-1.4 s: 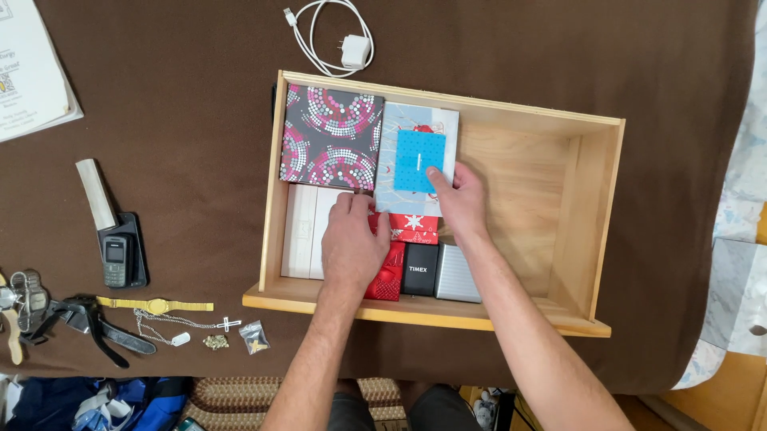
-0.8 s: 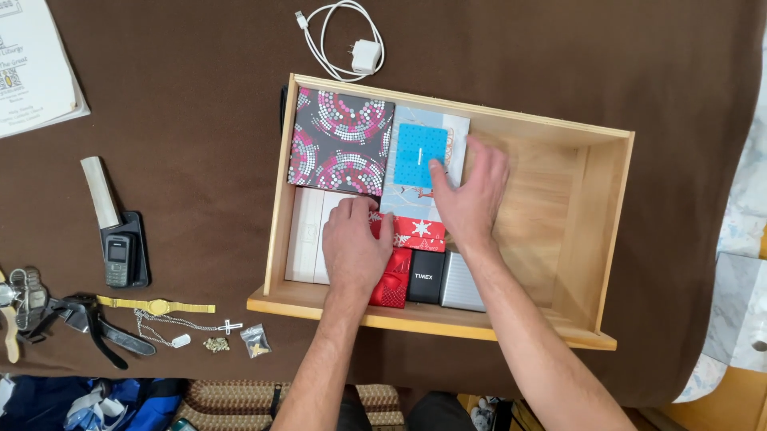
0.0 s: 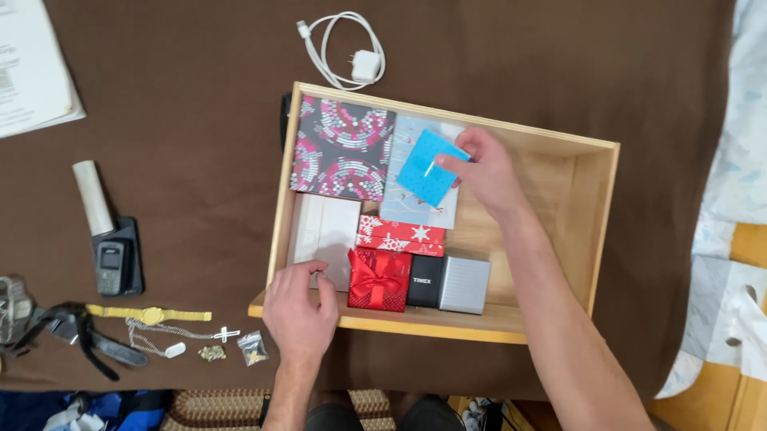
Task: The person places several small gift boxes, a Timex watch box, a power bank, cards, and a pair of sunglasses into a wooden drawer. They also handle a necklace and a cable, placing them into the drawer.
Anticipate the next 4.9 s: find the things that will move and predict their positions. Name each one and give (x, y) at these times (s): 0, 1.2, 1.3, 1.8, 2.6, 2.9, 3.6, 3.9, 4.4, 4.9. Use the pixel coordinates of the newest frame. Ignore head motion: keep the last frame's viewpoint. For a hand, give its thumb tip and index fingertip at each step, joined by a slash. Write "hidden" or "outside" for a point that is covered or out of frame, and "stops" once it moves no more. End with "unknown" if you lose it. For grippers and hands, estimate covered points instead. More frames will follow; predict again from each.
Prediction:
small bright blue card box: (433, 168) (327, 256) (324, 257) (310, 266) stops
red and yellow card with white back: hidden outside outside outside outside outside outside (141, 270) (323, 266) (339, 270)
left hand: (317, 277)/(324, 271) (309, 283)/(319, 288) (311, 280)/(319, 288) (318, 274)/(318, 292) (68, 339)/(76, 325) (20, 251)/(29, 238) outside (132, 290)/(128, 294) (241, 342)/(256, 310) (245, 344)/(263, 304)
right hand: (437, 158)/(456, 152) (341, 232)/(334, 232) (339, 232)/(334, 232) (363, 224)/(371, 225) (198, 324)/(194, 291) (205, 314)/(207, 279) (127, 284)/(125, 288) (159, 268)/(162, 261) (334, 252)/(334, 252) (342, 255)/(356, 260)

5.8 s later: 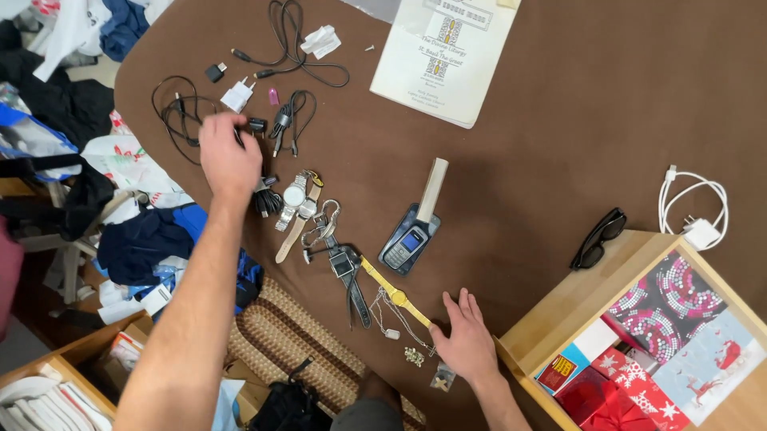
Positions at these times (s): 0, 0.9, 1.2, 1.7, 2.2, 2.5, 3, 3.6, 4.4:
white liturgy booklet: (446, 50) (446, 50) (446, 50) (446, 50) (449, 33) (521, 88) (553, 149) stops
black sunglasses: (598, 238) (598, 238) (598, 238) (598, 238) (598, 238) (598, 238) (598, 238) (588, 247) outside
bundled black cable with yellow tape: (290, 121) (300, 125) (350, 140) (368, 184) stops
white two-pin charger plug: (237, 96) (275, 105) (332, 123) (374, 170) stops
small pink plastic piece: (272, 96) (287, 101) (341, 120) (408, 193) stops
left hand: (241, 135)/(242, 122) (292, 99)/(272, 97) (341, 126)/(331, 122) (395, 116)/(383, 125) (437, 91)/(426, 87) (491, 143)/(479, 138) (572, 239)/(568, 248) (566, 268)/(573, 273) outside
right hand: (433, 324)/(447, 293) (433, 335)/(448, 296) (430, 335)/(447, 295) (427, 335)/(444, 294) (428, 335)/(445, 293) (432, 336)/(448, 294) (451, 345)/(450, 332) outside outside

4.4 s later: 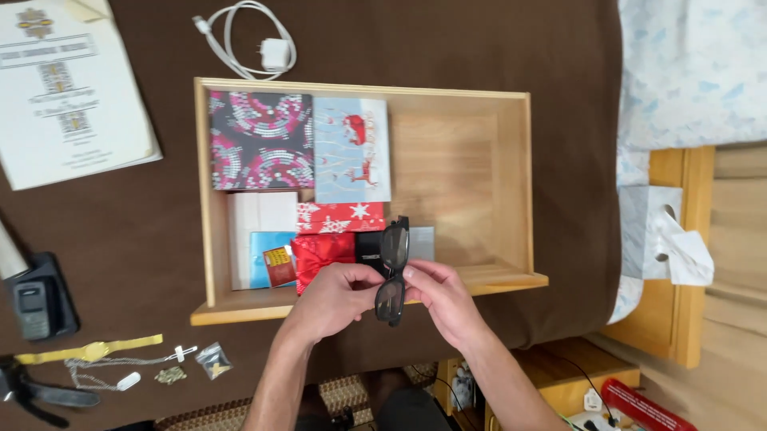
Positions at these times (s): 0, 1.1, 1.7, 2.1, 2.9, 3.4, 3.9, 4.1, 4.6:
black sunglasses: (392, 271) (391, 171) (389, 198) hidden hidden hidden hidden hidden hidden
silver chain necklace with cross and tag: (126, 369) (126, 369) (126, 369) (126, 369) (126, 369) (122, 357) (85, 401) (92, 366) (108, 291)
left hand: (387, 292)/(391, 293) (394, 256)/(390, 267) (393, 258)/(389, 269) (380, 271)/(387, 273) (104, 413)/(106, 405) (100, 363)/(98, 365) (79, 391)/(80, 398) (43, 370)/(49, 363) (64, 276)/(68, 249)
right hand: (397, 268)/(390, 261) (390, 178)/(397, 171) (404, 191)/(401, 192) (391, 225)/(378, 215) (174, 381)/(161, 379) (179, 350)/(179, 343) (129, 373)/(117, 362) (143, 340)/(137, 348) (179, 287)/(178, 295)

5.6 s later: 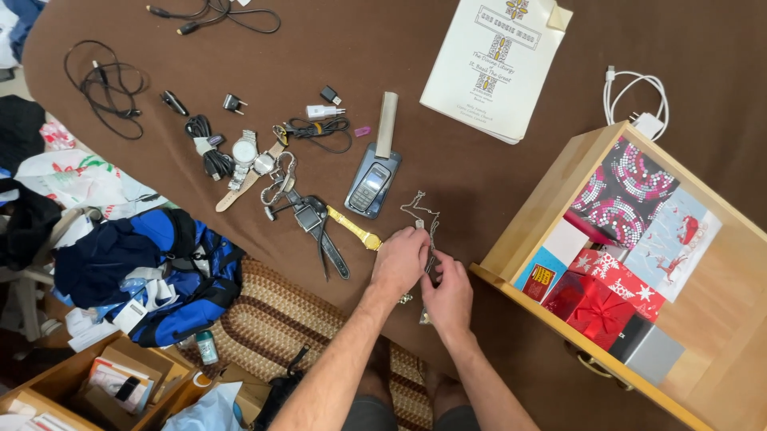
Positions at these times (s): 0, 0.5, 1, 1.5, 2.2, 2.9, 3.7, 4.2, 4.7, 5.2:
bundled black cable with yellow tape: (319, 129) (319, 129) (331, 132) (391, 204) (406, 240) (397, 248) (393, 262) (358, 310) outside outside
left hand: (425, 249)/(425, 247) (346, 203)/(356, 195) (306, 138)/(314, 132) (380, 212)/(388, 199) (400, 254)/(401, 233) (399, 261)/(393, 245) (392, 274)/(392, 257) (357, 329)/(352, 306) outside outside
right hand: (425, 278)/(435, 254) (438, 261)/(432, 248) (435, 276)/(426, 266) (407, 239)/(406, 222) (415, 242)/(415, 239) (401, 252)/(398, 249) (415, 262)/(411, 258) (381, 318)/(373, 304) outside outside

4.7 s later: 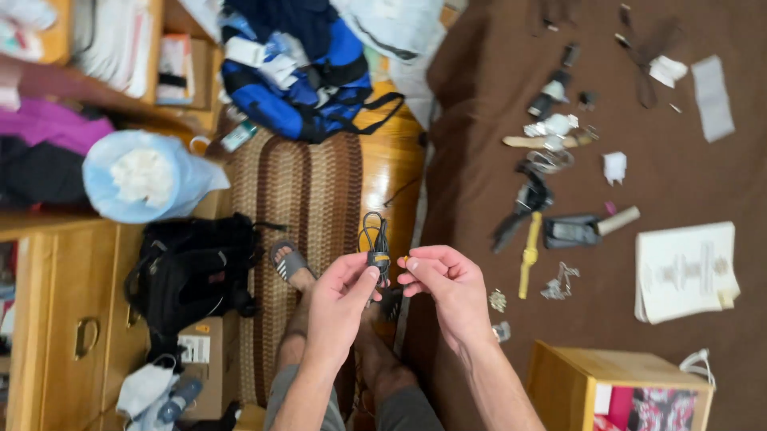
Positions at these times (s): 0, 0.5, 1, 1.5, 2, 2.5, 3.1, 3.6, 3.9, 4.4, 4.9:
bundled black cable with yellow tape: (376, 254) (156, 226) (95, 241) (50, 205) (44, 197) (74, 200) (46, 191) (55, 198) (58, 204) (92, 202) (308, 264)
left hand: (375, 271)/(375, 255) (153, 246)/(161, 234) (98, 256)/(97, 248) (77, 218)/(79, 208) (67, 195)/(75, 190) (76, 194)/(84, 191) (62, 199)/(70, 195) (54, 208)/(65, 202) (59, 213)/(65, 207) (90, 216)/(89, 218) (295, 280)/(305, 265)
right hand: (410, 263)/(411, 256) (182, 197)/(179, 194) (97, 165)/(96, 162) (26, 197)/(17, 205) (25, 190)/(40, 180) (81, 189)/(80, 186) (40, 187)/(41, 190) (20, 150)/(20, 152) (53, 172)/(29, 139) (180, 228)/(160, 203) (353, 269)/(352, 286)

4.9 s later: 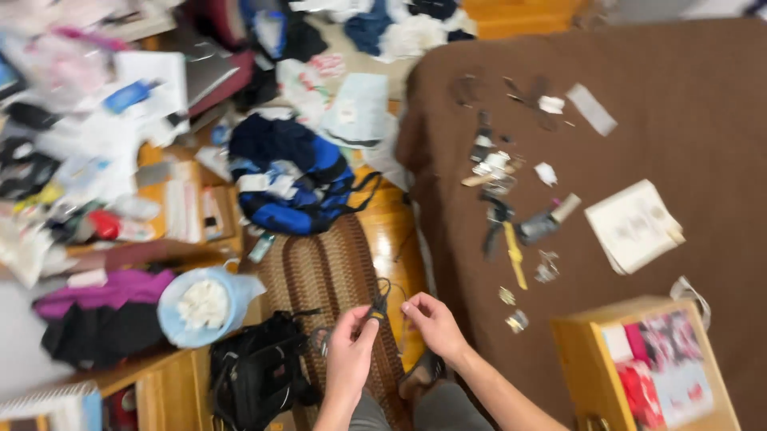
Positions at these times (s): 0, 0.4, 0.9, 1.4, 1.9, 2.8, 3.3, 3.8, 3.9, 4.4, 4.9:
bundled black cable with yellow tape: (378, 308) (543, 344) (612, 373) (631, 329) (633, 324) (595, 326) (578, 327) (605, 336) (610, 341) (641, 379) outside
loose black USB cable: (530, 98) (530, 98) (530, 98) (530, 98) (530, 98) (514, 100) (508, 123) (581, 146) (607, 180) (642, 311) (662, 410)
left hand: (374, 320)/(375, 310) (536, 350)/(531, 338) (621, 367)/(622, 403) (600, 309)/(576, 315) (497, 161)/(488, 172) (508, 127)/(516, 117) (513, 140)/(503, 140) (581, 160)/(591, 157) (598, 197)/(607, 197) (642, 315)/(641, 317) (667, 425)/(668, 425)
right hand: (404, 305)/(407, 316) (558, 362)/(553, 365) (594, 374)/(583, 376) (625, 331)/(615, 325) (628, 325)/(612, 320) unknown

